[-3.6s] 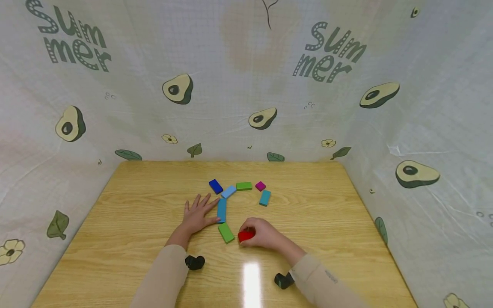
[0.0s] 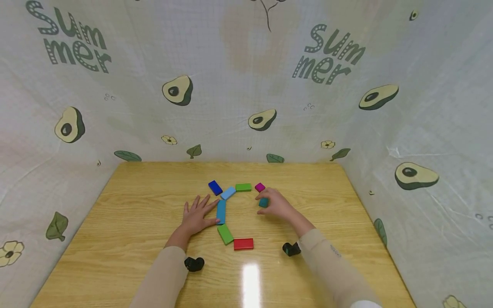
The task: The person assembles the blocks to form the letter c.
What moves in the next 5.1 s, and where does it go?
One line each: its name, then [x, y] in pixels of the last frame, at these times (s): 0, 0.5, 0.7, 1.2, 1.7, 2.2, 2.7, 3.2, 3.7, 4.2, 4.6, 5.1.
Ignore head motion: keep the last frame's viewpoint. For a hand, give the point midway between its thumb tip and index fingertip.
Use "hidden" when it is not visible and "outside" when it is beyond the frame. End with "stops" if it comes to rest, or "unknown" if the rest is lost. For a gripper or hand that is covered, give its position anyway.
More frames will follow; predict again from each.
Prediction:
teal rectangular block: [264, 201] [264, 201] [265, 201] [264, 202] [263, 202] [259, 196] [261, 191] stops
right hand: [257, 209] [261, 206] [261, 205] [264, 207] [261, 205] [257, 198] [260, 192] stops

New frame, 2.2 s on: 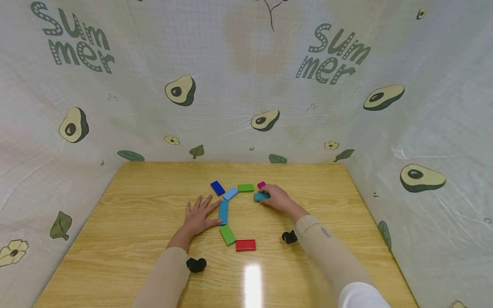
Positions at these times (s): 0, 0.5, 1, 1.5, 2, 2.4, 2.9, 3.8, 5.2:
right hand: [260, 199] [262, 193] [261, 191] [260, 192] [260, 192] [260, 192] [262, 192] [262, 192] [223, 188]

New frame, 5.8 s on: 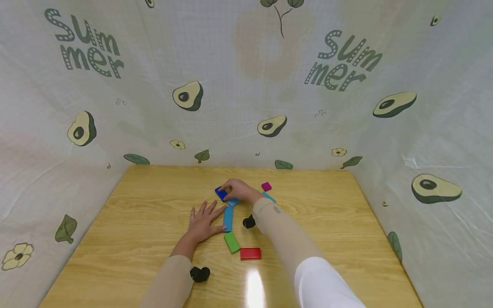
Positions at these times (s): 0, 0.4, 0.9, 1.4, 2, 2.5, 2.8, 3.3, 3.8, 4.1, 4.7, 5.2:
dark blue rectangular block: [221, 194] [221, 191] [220, 189] [223, 189] [229, 188] [238, 193] [244, 198] [255, 207] [264, 224] [268, 232] [273, 247] [272, 251]
right hand: [220, 197] [221, 197] [222, 195] [227, 192] [234, 191] [243, 196] [249, 200] [262, 210] [272, 227] [276, 237] [282, 252] [279, 256]

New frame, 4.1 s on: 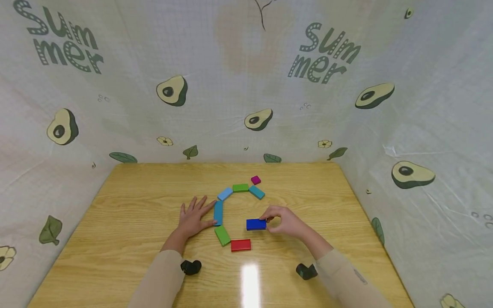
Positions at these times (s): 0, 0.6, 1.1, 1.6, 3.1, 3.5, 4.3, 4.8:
dark blue rectangular block: [257, 224] [262, 238] [261, 243] [261, 244] [261, 242] stops
right hand: [265, 228] [270, 242] [268, 247] [263, 249] [259, 247] [258, 245] [258, 244] [259, 235]

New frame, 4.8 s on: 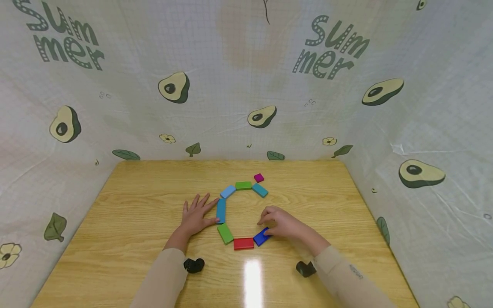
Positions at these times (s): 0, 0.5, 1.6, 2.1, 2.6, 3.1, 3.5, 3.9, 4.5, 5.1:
small magenta square block: [259, 178] [259, 178] [259, 178] [258, 177] [262, 178] [268, 182] [272, 190] [273, 204] [274, 218] [274, 225]
right hand: [263, 233] [263, 203] [259, 179] [257, 178] [261, 180] [267, 183] [271, 192] [271, 206] [273, 221] [273, 229]

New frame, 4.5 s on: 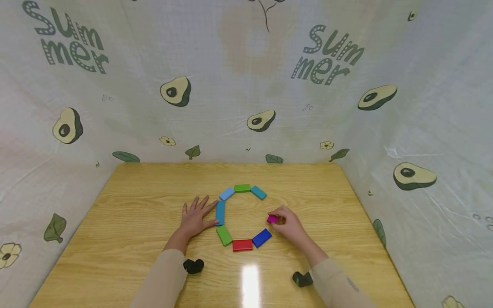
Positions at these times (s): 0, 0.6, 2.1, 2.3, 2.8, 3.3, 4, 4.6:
right hand: [271, 222] [271, 230] [271, 229] [271, 229] [265, 235] [259, 244] [259, 244] [262, 241]

